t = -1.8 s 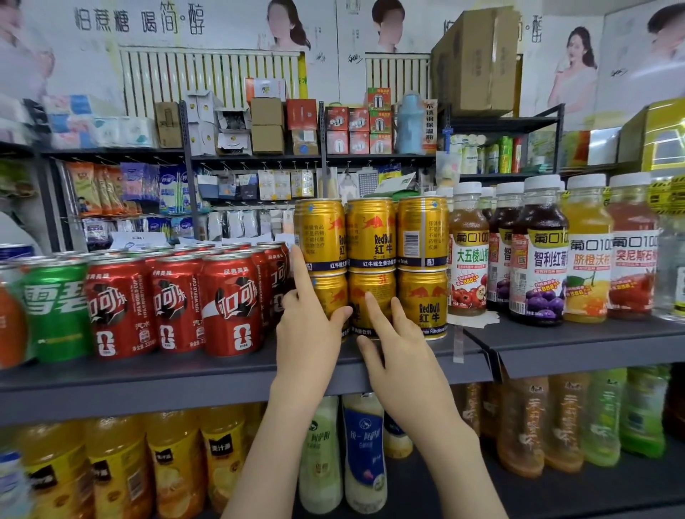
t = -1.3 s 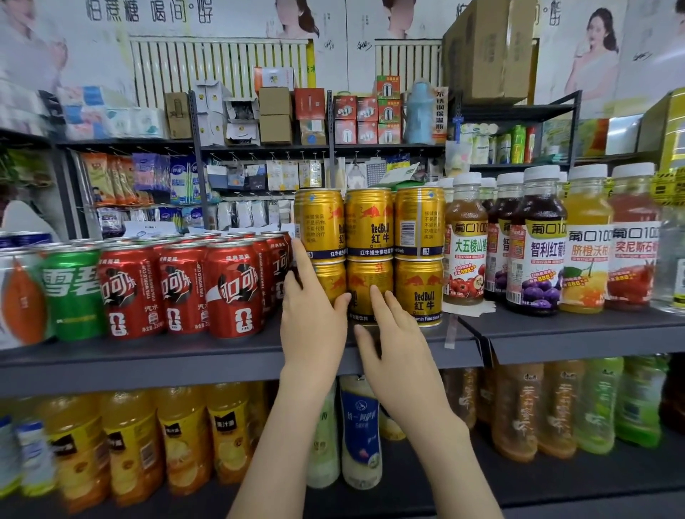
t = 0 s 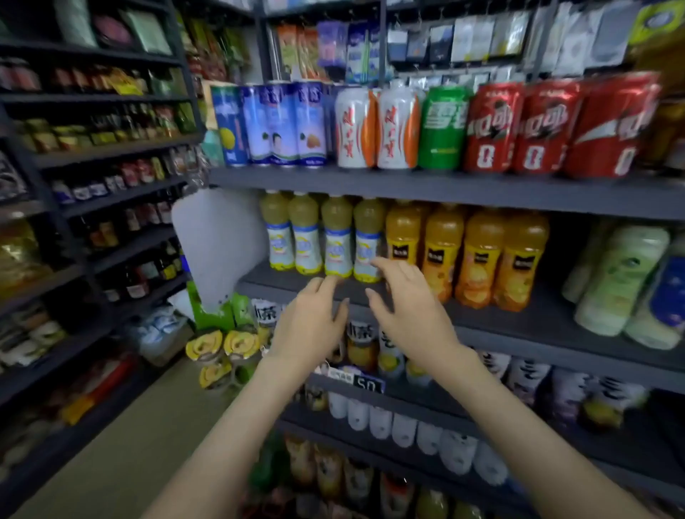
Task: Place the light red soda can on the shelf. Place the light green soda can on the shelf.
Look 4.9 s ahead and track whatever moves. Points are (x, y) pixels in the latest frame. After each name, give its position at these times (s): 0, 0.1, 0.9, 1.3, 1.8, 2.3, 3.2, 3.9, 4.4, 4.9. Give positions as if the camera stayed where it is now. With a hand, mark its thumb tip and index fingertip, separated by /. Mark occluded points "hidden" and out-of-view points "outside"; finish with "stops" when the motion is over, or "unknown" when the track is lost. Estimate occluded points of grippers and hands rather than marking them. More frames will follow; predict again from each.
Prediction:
blue pear juice can with green rim: (229, 125) (229, 125) (229, 125) (234, 127) (244, 131) (243, 133) (244, 136) stops
left hand: (348, 293)/(343, 272) (319, 263)/(317, 241) (185, 131)/(187, 121) (225, 141)/(224, 133) (231, 135)/(230, 125) (229, 129)/(236, 117) (225, 116)/(229, 99) (221, 113)/(227, 104) (190, 63)/(227, 83) (195, 42)/(242, 80)
right hand: (367, 286)/(368, 254) (349, 254)/(350, 220) (252, 124)/(246, 90) (218, 94)/(223, 69) (230, 98)/(238, 79) (205, 93)/(227, 84) (245, 88)/(236, 93) (250, 91)/(234, 91) (242, 91)/(231, 94) (257, 68)/(253, 71)

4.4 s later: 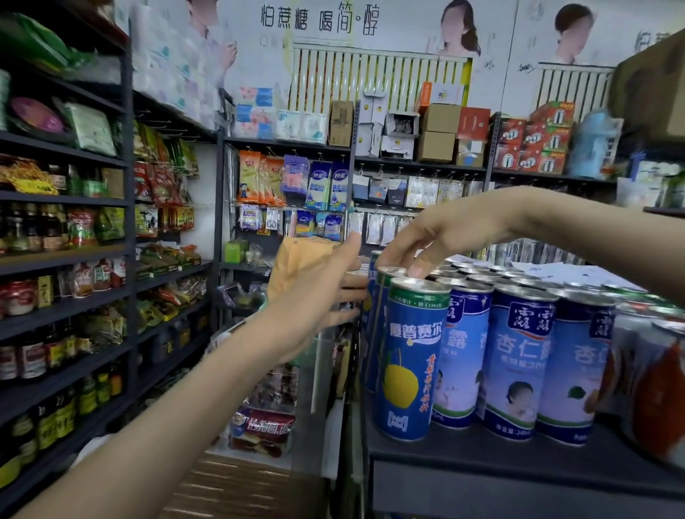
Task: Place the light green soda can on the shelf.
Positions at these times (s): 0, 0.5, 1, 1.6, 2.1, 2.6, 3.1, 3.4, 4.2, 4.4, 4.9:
left hand: (362, 238)/(376, 262) (348, 196)/(362, 246) (354, 240)/(366, 236) (374, 251)/(377, 244) (371, 264)/(377, 260) (374, 265)/(376, 257) (359, 259)/(368, 250) (360, 257)/(371, 248) (513, 303)/(456, 284) (506, 306)/(444, 283) (498, 300)/(446, 282)
right hand: (408, 280)/(377, 279) (410, 239)/(383, 236) (408, 269)/(375, 259) (409, 255)/(379, 252) (403, 265)/(372, 254) (401, 266)/(369, 255) (404, 259)/(369, 249) (395, 257)/(361, 250) (551, 305)/(514, 288) (552, 330)/(487, 280) (536, 319)/(483, 284)

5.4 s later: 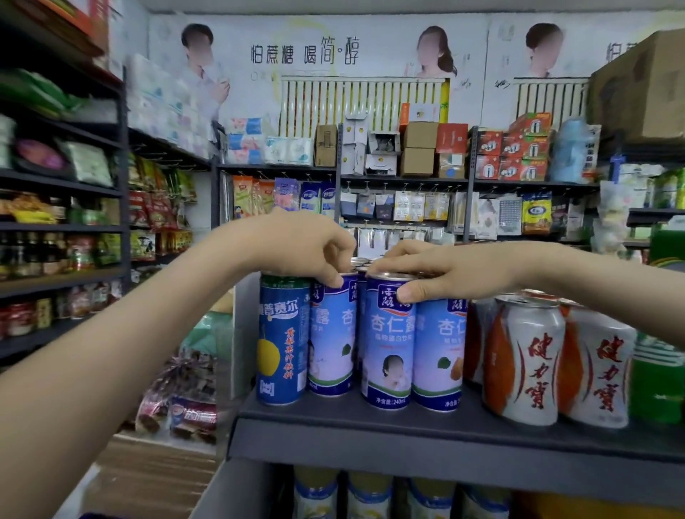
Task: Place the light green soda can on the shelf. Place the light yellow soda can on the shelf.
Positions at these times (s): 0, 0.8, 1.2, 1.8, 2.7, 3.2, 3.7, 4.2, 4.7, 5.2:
blue almond milk can: (333, 332) (337, 337) (336, 339) (329, 348) stops
left hand: (346, 283)/(341, 276) (356, 283)/(352, 277) (363, 274)/(354, 274) (363, 270)/(350, 273) (360, 264)/(350, 271) (371, 268)/(348, 266) (359, 267)/(353, 265) (360, 266)/(355, 265) (363, 259)/(352, 264) (367, 263)/(352, 260)
right hand: (394, 294)/(358, 277) (379, 299)/(359, 273) (430, 300)/(405, 277) (437, 281)/(402, 271) (444, 283)/(408, 275) (429, 273)/(399, 266) (434, 280)/(396, 269) (390, 267)/(368, 263) (390, 251)/(370, 253) (393, 271)/(366, 263)

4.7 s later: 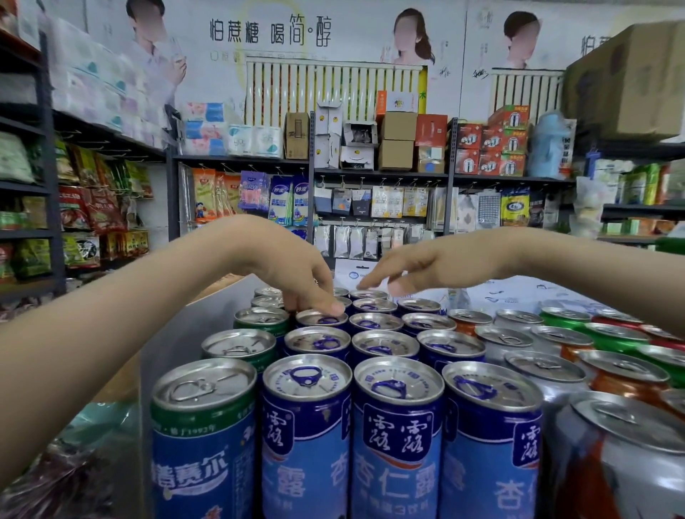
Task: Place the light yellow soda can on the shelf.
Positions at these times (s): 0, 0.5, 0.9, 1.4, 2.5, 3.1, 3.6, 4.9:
white and orange soda can: (621, 462) (621, 462) (621, 462) (621, 462) (621, 462) (621, 462) (587, 480) (583, 495)
white and orange soda can: outside outside outside outside outside outside (684, 474) (650, 468)
left hand: (347, 309)/(329, 309) (351, 305)/(330, 298) (352, 278)/(339, 277) (340, 292)/(335, 288) (340, 296)/(340, 291) (590, 354)/(494, 343) outside/(622, 387) outside/(566, 407)
right hand: (385, 294)/(355, 294) (387, 316)/(349, 301) (404, 292)/(379, 282) (407, 303)/(396, 299) (387, 302)/(357, 278) (529, 357)/(490, 333) outside/(663, 371) (674, 459)/(577, 357)

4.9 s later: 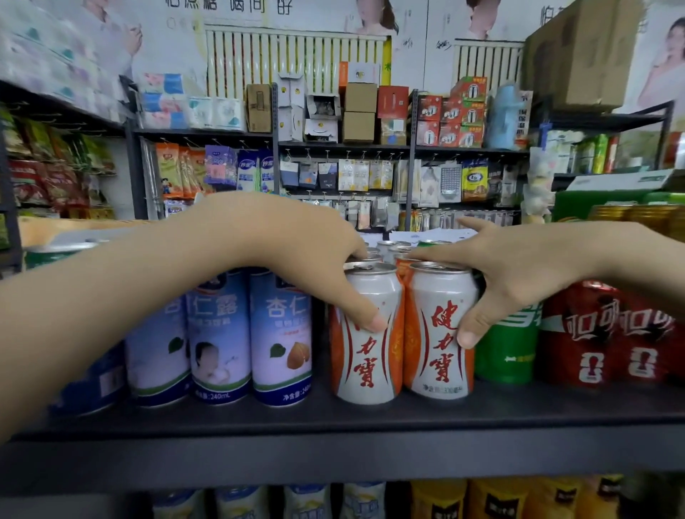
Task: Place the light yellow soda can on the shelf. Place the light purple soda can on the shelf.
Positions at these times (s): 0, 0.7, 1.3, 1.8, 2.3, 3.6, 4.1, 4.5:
left hand: (390, 324)/(365, 280) (353, 252)/(360, 249) (371, 238)/(361, 243) (356, 248)/(343, 253) (426, 243)/(403, 237) (438, 244)/(417, 251) (531, 260)/(484, 264) (537, 283)/(485, 267)
right hand: (447, 317)/(397, 256) (431, 253)/(396, 247) (416, 250)/(393, 245) (395, 247)/(371, 241) (454, 247)/(421, 241) (459, 255)/(425, 242) (473, 264)/(455, 264) (580, 302)/(518, 271)

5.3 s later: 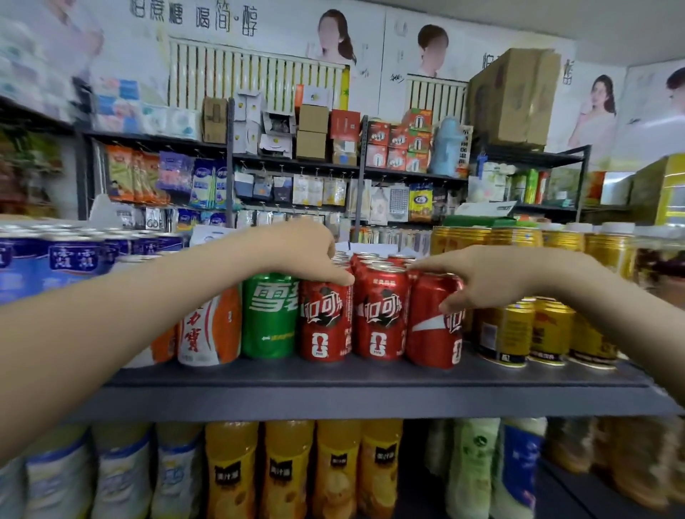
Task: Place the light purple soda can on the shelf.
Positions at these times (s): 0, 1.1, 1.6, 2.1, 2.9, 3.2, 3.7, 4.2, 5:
left hand: (359, 279)/(322, 268) (339, 257)/(344, 246) unknown
right hand: (431, 307)/(398, 262) (448, 241)/(407, 230) unknown

